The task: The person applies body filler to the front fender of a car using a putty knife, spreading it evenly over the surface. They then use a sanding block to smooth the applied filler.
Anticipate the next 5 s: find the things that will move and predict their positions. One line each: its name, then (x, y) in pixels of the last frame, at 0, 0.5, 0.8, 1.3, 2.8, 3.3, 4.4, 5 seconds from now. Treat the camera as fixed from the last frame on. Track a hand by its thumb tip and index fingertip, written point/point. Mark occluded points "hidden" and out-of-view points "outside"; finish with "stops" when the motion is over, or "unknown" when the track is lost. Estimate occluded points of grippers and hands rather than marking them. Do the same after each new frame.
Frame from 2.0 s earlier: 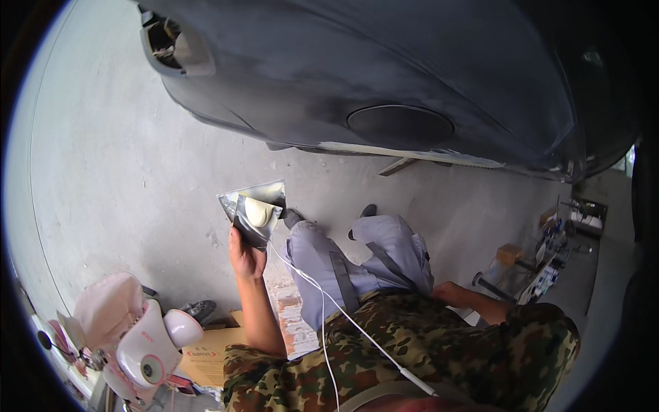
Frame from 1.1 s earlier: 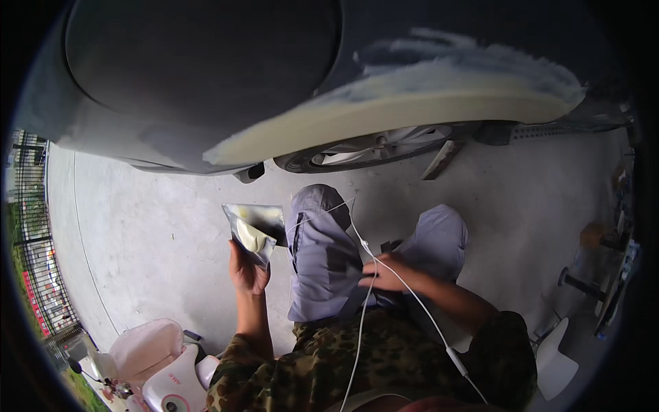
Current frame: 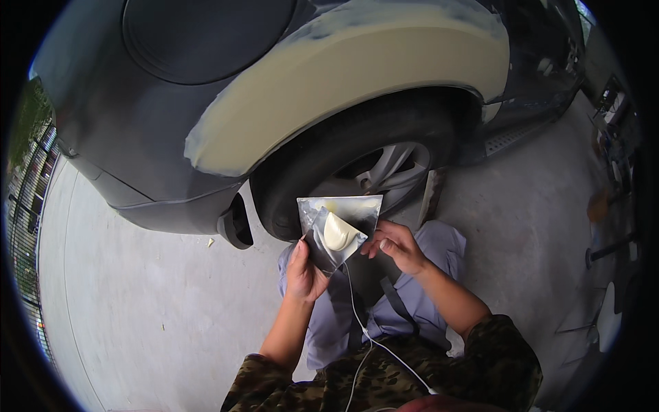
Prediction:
shiny metal putty blade with filler blob: (334, 241) (350, 240) (359, 239) (337, 250) (331, 268) (335, 278) (341, 282) (340, 284)
wide dark stained metal scraper: (345, 215) (443, 172) (468, 129) (425, 83) (379, 92) (357, 98) (316, 119) (288, 134)
right hand: (377, 243)/(362, 231) (458, 168)/(454, 158) (483, 120)/(475, 110) (431, 74)/(433, 72) (382, 86)/(388, 76) (361, 92)/(368, 80) (322, 112)/(322, 92) (295, 125)/(286, 112)

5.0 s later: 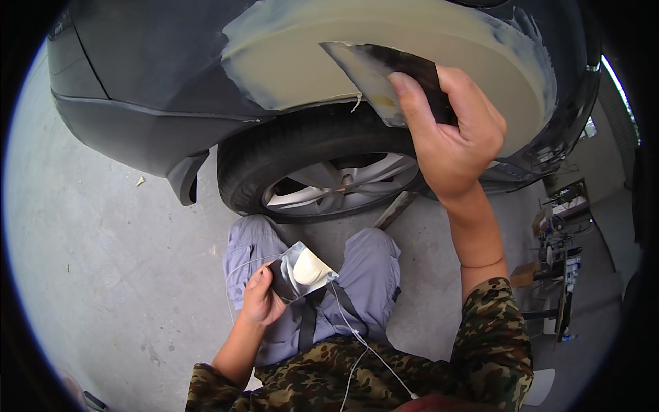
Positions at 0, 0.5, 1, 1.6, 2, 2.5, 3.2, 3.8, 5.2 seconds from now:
shiny metal putty blade with filler blob: (302, 273) (302, 275) (304, 277) (299, 272) (295, 276) (293, 276) (336, 264) (326, 276) (352, 263)
wide dark stained metal scraper: (387, 82) (367, 80) (334, 71) (476, 108) (410, 91) (339, 93) (450, 171) hidden (435, 131)
left hand: (260, 267)/(288, 259) (259, 270)/(287, 262) (260, 273)/(291, 265) (259, 267)/(286, 258) (254, 272)/(282, 260) (251, 273)/(279, 260) (303, 254)/(325, 248) (294, 271)/(316, 255) (325, 248)/(346, 243)
right hand: (398, 78)/(413, 59) (379, 73)/(394, 64) (346, 70)/(357, 47) (478, 105)/(485, 100) (421, 85)/(434, 75) (362, 101)/(373, 87) (454, 172)/(462, 172) (387, 129)/(387, 123) (446, 137)/(455, 140)

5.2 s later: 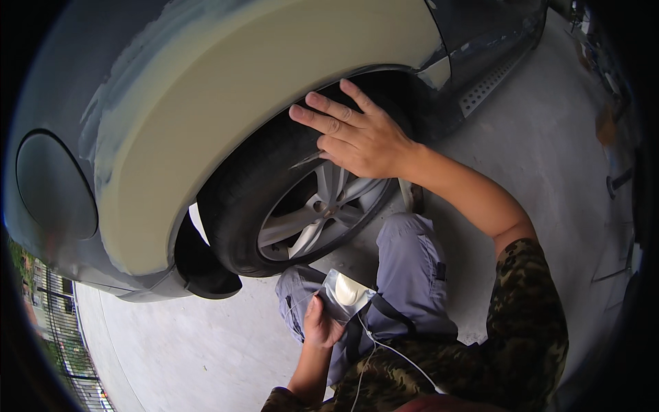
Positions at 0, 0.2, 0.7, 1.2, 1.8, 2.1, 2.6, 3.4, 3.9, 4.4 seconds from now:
shiny metal putty blade with filler blob: (344, 296) (346, 295) (347, 290) (350, 289) (350, 295) (346, 298) (347, 298) (347, 307) stops
wide dark stained metal scraper: (307, 161) (373, 104) (413, 70) (405, 69) (334, 88) (274, 129) (325, 98) (222, 187) (235, 175) (284, 119)
left hand: (309, 299)/(331, 282) (312, 297)/(334, 280) (313, 292)/(335, 274) (317, 289)/(339, 273) (316, 300)/(336, 282) (312, 304)/(331, 287) (312, 302)/(333, 286) (310, 312)/(330, 297) stops
right hand: (330, 145)/(338, 141) (382, 103)/(385, 94) (418, 64)/(414, 54) (407, 61)/(405, 50) (340, 84)/(342, 70) (293, 122)/(288, 109) (329, 97)/(335, 80) (251, 169)/(245, 166) (244, 169)/(236, 158) (283, 114)/(286, 102)

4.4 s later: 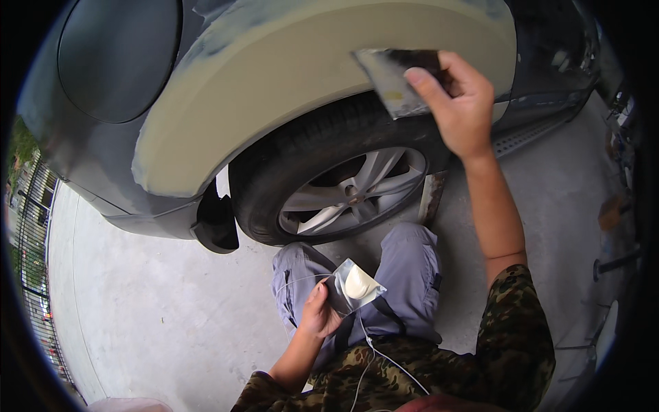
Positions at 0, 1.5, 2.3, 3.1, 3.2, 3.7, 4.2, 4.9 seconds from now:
shiny metal putty blade with filler blob: (353, 287) (361, 275) (362, 266) (377, 264) (378, 265) (375, 275) (348, 291) (320, 299)
wide dark stained metal scraper: (402, 80) (483, 96) (452, 106) (489, 69) (485, 61) (434, 29) (291, 80) (175, 193)
left hand: (317, 285)/(341, 274) (327, 269)/(352, 256) (334, 260)/(357, 245) (348, 255)/(369, 244) (348, 256)/(370, 246) (341, 271)/(365, 258) (311, 291)/(339, 275) (288, 301)/(314, 286)
right hand: (404, 76)/(409, 68) (496, 90)/(494, 84) (463, 100)/(458, 94) (501, 59)/(493, 53) (498, 49)/(489, 43) (442, 4)/(449, 24) (283, 53)/(302, 55) (181, 188)/(180, 178)

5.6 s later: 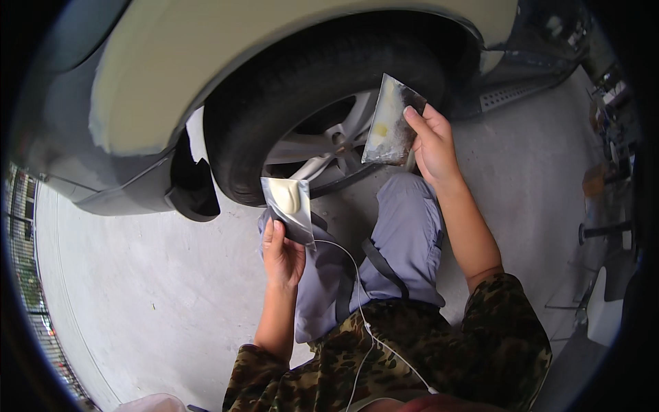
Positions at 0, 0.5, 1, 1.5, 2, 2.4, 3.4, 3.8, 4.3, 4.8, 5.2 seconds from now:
shiny metal putty blade with filler blob: (288, 209) (316, 178) (309, 179) (298, 195) (292, 191) (310, 182) (308, 188) (347, 190) (330, 192) (333, 192) (355, 190)
wide dark stained metal scraper: (393, 122) (409, 147) (382, 160) (347, 183) (340, 204) (387, 164) (378, 182) (359, 169) (381, 171) (368, 174) (364, 168)
left hand: (272, 224)/(280, 204) (317, 197)/(317, 183) (313, 196)/(314, 186) (300, 210)/(302, 202) (295, 206)/(299, 202) (310, 198)/(312, 187) (308, 202)/(312, 193) (340, 203)/(347, 193) (323, 206)/(329, 193) (325, 204)/(331, 193) (346, 203)/(354, 195)
right hand: (408, 108)/(397, 101) (434, 147)/(418, 138) (398, 175)/(384, 166) (353, 200)/(346, 191) (350, 217)/(348, 215) (398, 169)/(392, 174) (385, 182)/(380, 181) (368, 167)/(353, 164) (393, 168)/(382, 161) (377, 171)/(366, 169) (363, 161)/(351, 165)

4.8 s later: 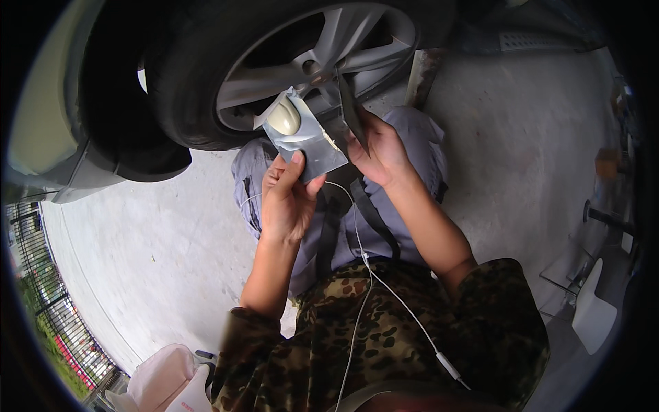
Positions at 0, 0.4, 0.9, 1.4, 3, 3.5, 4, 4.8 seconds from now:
shiny metal putty blade with filler blob: (303, 137) (330, 135) (322, 141) (296, 140) (314, 144) (324, 150) (286, 145) (276, 144)
wide dark stained metal scraper: (351, 110) (345, 103) (350, 134) (364, 152) (348, 121) (330, 101) (372, 103) (367, 145)
left hand: (292, 153)/(301, 138) (317, 152)/(329, 139) (310, 156)/(321, 141) (287, 159)/(296, 142) (304, 164)/(317, 151) (314, 169)/(329, 156) (280, 165)/(289, 155) (275, 162)/(283, 154)
right hand: (363, 107)/(349, 104) (345, 94)/(328, 99) (343, 116)/(321, 115) (363, 136)/(343, 126) (355, 110)/(344, 123) (340, 112)/(322, 115) (396, 104)/(382, 91) (371, 144)/(387, 150)

